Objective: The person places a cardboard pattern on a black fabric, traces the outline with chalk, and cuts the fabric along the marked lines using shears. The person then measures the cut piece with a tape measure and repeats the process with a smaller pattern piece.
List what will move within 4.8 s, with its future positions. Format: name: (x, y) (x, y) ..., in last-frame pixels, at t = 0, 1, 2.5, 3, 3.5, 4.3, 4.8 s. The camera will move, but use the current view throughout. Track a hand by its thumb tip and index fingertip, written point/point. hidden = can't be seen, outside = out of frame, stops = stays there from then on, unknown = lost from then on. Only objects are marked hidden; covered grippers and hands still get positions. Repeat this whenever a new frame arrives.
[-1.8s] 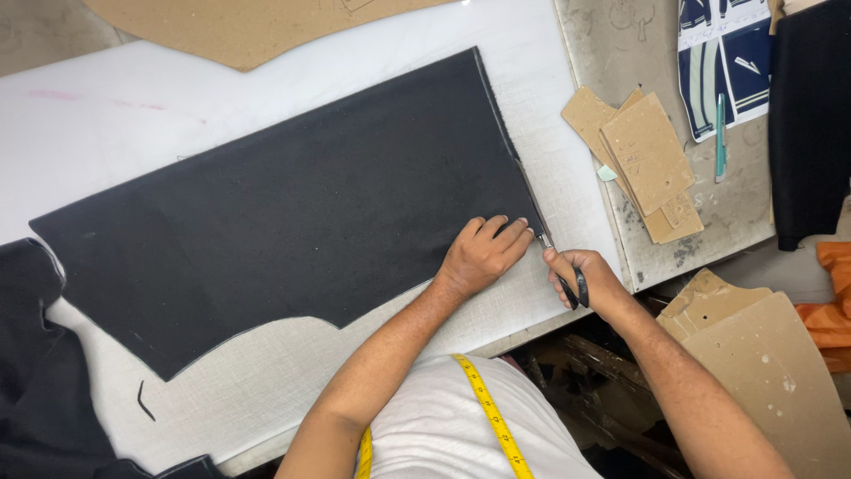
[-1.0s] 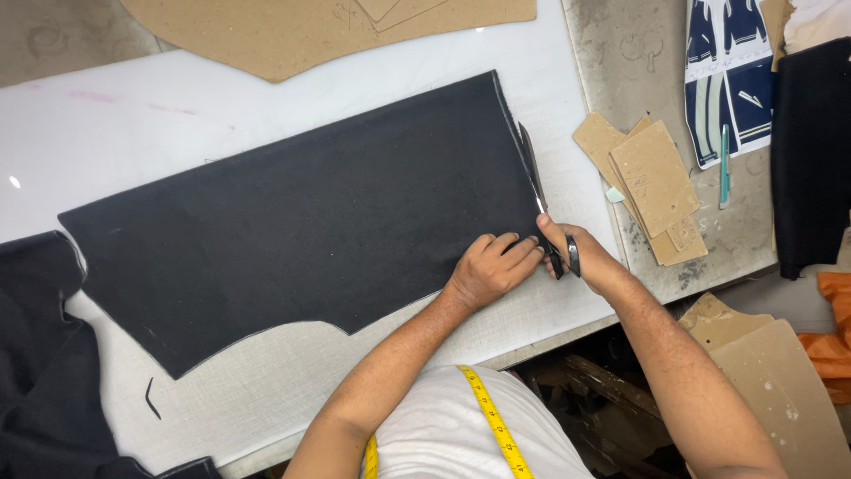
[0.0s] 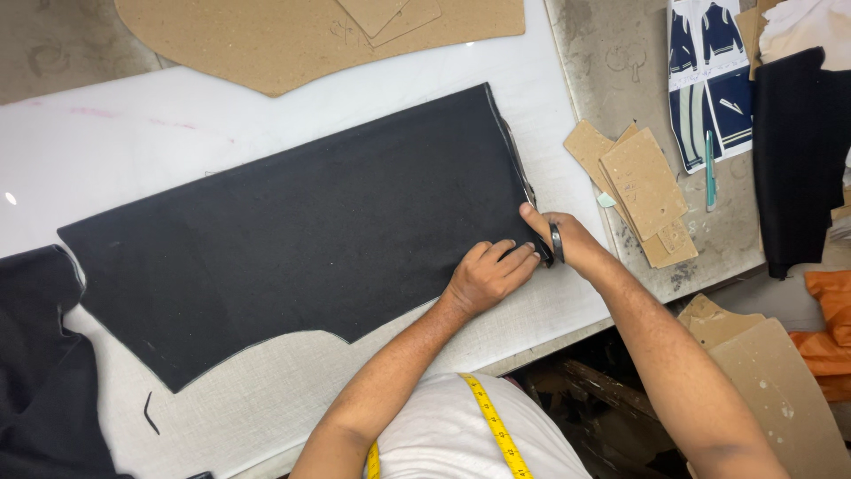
black-handled shears: (537, 213) (534, 188) (604, 106) (611, 126) stops
black fabric garment panel: (306, 237) (315, 234) (324, 252) (324, 252) (338, 244) (378, 285) (378, 285)
thin black fabric trimming: hidden (516, 133) (516, 133) (440, 368) hidden hidden hidden
yellow tape measure: (497, 426) (497, 426) (497, 426) (497, 426) (497, 426) (497, 426) outside
left hand: (532, 263)/(533, 255) (539, 258)/(537, 251) (522, 181)/(532, 159) (399, 387)/(405, 380) (162, 339)/(143, 353) (337, 431)/(308, 364) (216, 437)/(175, 405)
right hand: (525, 207)/(538, 244) (528, 180)/(536, 224) (589, 138)/(613, 128) (579, 243)/(581, 229) (507, 217)/(536, 200) (541, 389)/(538, 341) outside

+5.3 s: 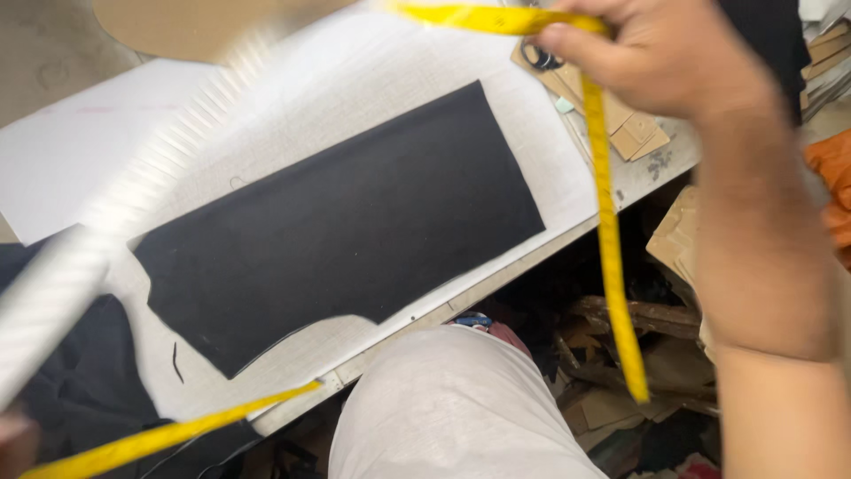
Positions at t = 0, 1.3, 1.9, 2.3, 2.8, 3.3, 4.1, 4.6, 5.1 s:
yellow tape measure: (532, 21) (325, 158) (311, 171) (303, 167) (300, 162) (316, 161) (326, 147) (668, 236) outside
left hand: (176, 342)/(165, 322) (156, 257)/(130, 249) (129, 257)/(98, 256) (171, 254)/(115, 256) (169, 248)/(109, 256) (180, 242)/(118, 244) (173, 234)/(126, 229) outside (138, 416)/(143, 412)
right hand: (542, 58)/(538, 42) (455, 93)/(453, 85) (443, 117)/(446, 116) (436, 112)/(439, 113) (443, 112)/(442, 106) (516, 71)/(521, 66) (551, 65)/(547, 50) (607, 243)/(588, 233) (706, 348)/(666, 354)

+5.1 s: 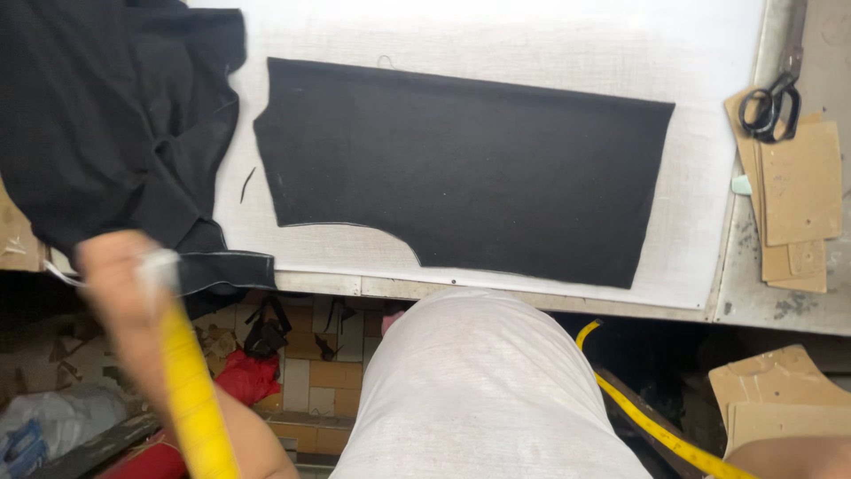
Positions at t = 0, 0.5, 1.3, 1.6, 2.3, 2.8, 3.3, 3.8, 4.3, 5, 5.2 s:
black fabric garment panel: (465, 173) (466, 163) (569, 183) (604, 182) outside outside hidden hidden hidden outside outside
yellow tape measure: (197, 399) (339, 385) stops
large black cloth: (113, 126) (113, 126) (113, 126) (113, 126) (113, 126) (113, 126) (113, 126) (189, 156) (152, 178) (173, 157) (180, 154)
long black fabric strip: (226, 271) (226, 271) (226, 271) (226, 271) (226, 271) (226, 271) (226, 271) (226, 271) (429, 220) (600, 156) (600, 156)
left hand: (207, 222)/(210, 222) (279, 160)/(245, 156) (510, 153)/(476, 122) (562, 175)/(540, 132) (648, 231)/(658, 210) (581, 254)/(594, 221) (352, 248)/(335, 229) (190, 280)/(177, 268) (260, 230)/(251, 179) (387, 163)/(370, 138) (391, 161)/(373, 142)
right hand: outside/(709, 465) (636, 247)/(634, 235) (620, 222)/(637, 202) (652, 241)/(683, 218) outside outside (487, 240)/(479, 222) (316, 278)/(309, 261) (410, 229)/(411, 196) (766, 205)/(715, 168) (718, 183)/(717, 168)

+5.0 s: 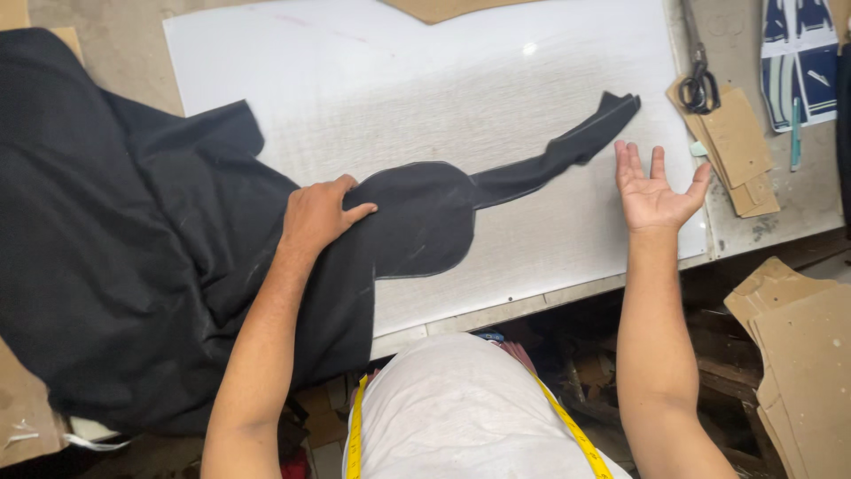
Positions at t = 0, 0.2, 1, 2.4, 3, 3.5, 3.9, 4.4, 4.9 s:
black-handled shears: (698, 67) (698, 67) (698, 67) (498, 297) (444, 252) (599, 218) (760, 173) (747, 43) hidden
large black cloth: (160, 253) (179, 239) (212, 230) (122, 271) (110, 263) (191, 237) stops
long black fabric strip: (558, 156) (558, 156) (550, 157) (516, 164) (516, 164) (531, 158) (568, 156) (679, 114) (598, 39)
left hand: (375, 207)/(352, 188) (377, 204)/(355, 191) (358, 216)/(338, 204) (418, 236)/(414, 225) (412, 238)/(409, 227) (457, 187)/(447, 168) (534, 194)/(515, 190) (711, 83)/(725, 54) (535, 176)/(539, 141)
right hand: (710, 162)/(659, 141) (664, 153)/(659, 140) (626, 118)/(634, 87) (508, 297)/(510, 325) (444, 259)/(455, 288) (586, 235)/(594, 261) (736, 188)/(749, 211) (745, 63)/(764, 44) (663, 77)/(657, 63)

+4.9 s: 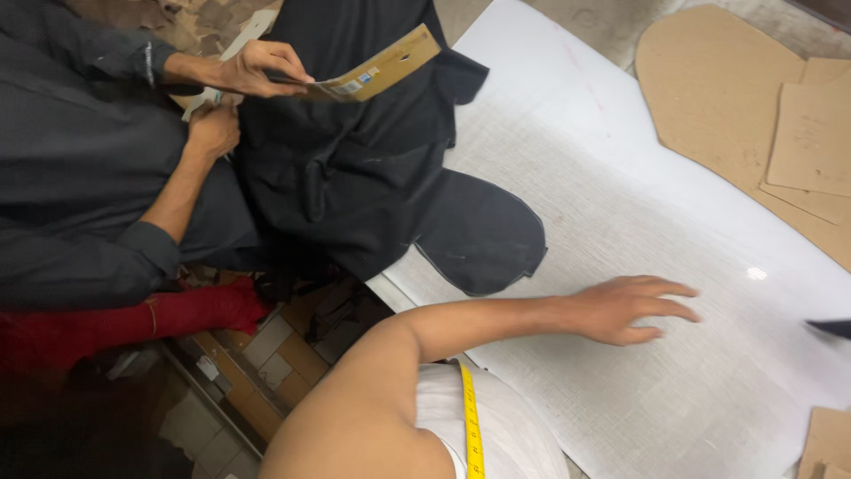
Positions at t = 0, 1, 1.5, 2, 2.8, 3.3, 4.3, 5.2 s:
large black cloth: (352, 153) (399, 138) (401, 101) (412, 114) (401, 67) (418, 75) (436, 99) (386, 111)
small rectangular cardboard pattern: (830, 446) (830, 446) (830, 446) (830, 446) (830, 446) (830, 446) (772, 456) (552, 213)
left hand: (655, 335)/(693, 319) (424, 218)/(427, 208) (484, 243)/(482, 233) (495, 242)/(507, 226) (534, 276)/(552, 265) (510, 188)/(526, 184) (516, 242)/(530, 221) (491, 262)/(517, 234)
right hand: (841, 408)/(847, 398) (561, 231)/(583, 234) unknown

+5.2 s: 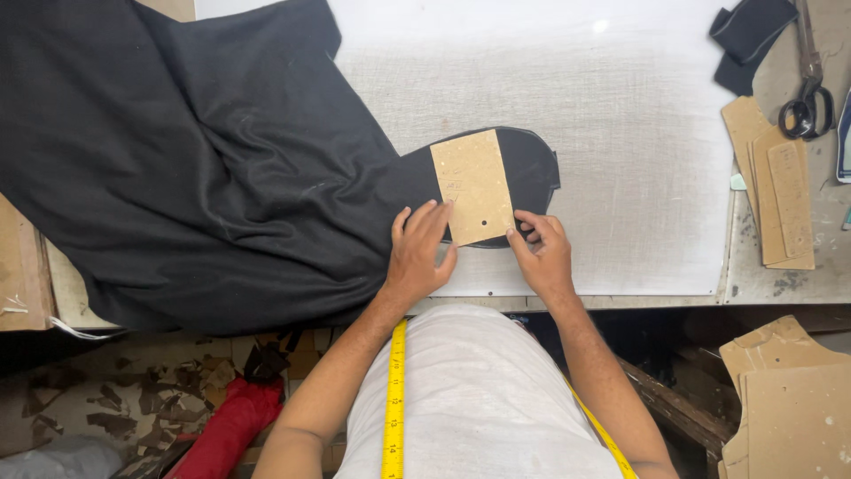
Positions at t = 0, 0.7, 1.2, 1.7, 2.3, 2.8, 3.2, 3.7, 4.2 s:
small rectangular cardboard pattern: (472, 186) (482, 186) (468, 185) (454, 193) (444, 210) (446, 206) (437, 215) (425, 209) (430, 207)
teal utility knife: outside outside outside outside outside outside outside (417, 211) (422, 182)
left hand: (455, 248)/(450, 206) (457, 249)/(457, 211) (443, 245)/(438, 213) (436, 251)/(429, 219) (432, 259)/(424, 225) (424, 257)/(425, 224) (426, 267)/(429, 243) (499, 275)/(489, 241) (487, 246)/(442, 209)
right hand: (510, 233)/(516, 214) (516, 230)/(518, 214) (507, 243)/(502, 222) (807, 186)/(810, 175) (793, 151)/(797, 134) (849, 207)/outside outside (492, 189)/(471, 171) (482, 172)/(471, 170)

